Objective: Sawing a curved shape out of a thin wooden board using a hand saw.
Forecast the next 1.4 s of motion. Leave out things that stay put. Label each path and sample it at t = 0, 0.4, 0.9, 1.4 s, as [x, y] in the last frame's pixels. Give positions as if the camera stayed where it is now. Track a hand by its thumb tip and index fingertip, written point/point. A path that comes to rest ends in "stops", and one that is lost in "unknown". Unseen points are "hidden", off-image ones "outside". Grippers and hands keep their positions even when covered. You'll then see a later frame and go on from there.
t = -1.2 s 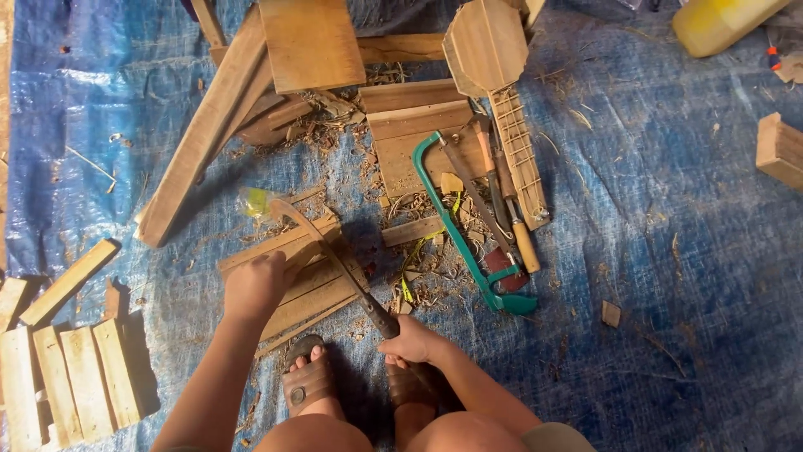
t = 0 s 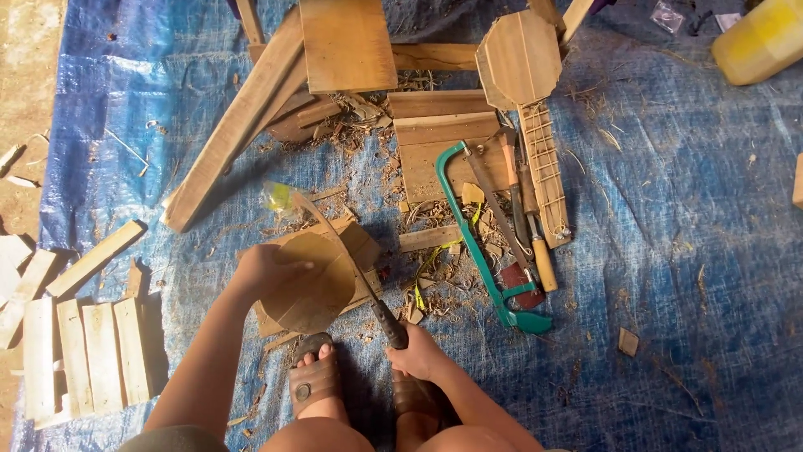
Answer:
long hooked machete with dark handle: [358, 271] [377, 249] [399, 218] [362, 275]
thin rounded wooden board: [307, 282] [299, 272] [315, 257] [320, 259]
right hand: [388, 354]/[392, 345] [390, 329]/[399, 325] [424, 296]/[418, 309] [393, 336]/[397, 352]

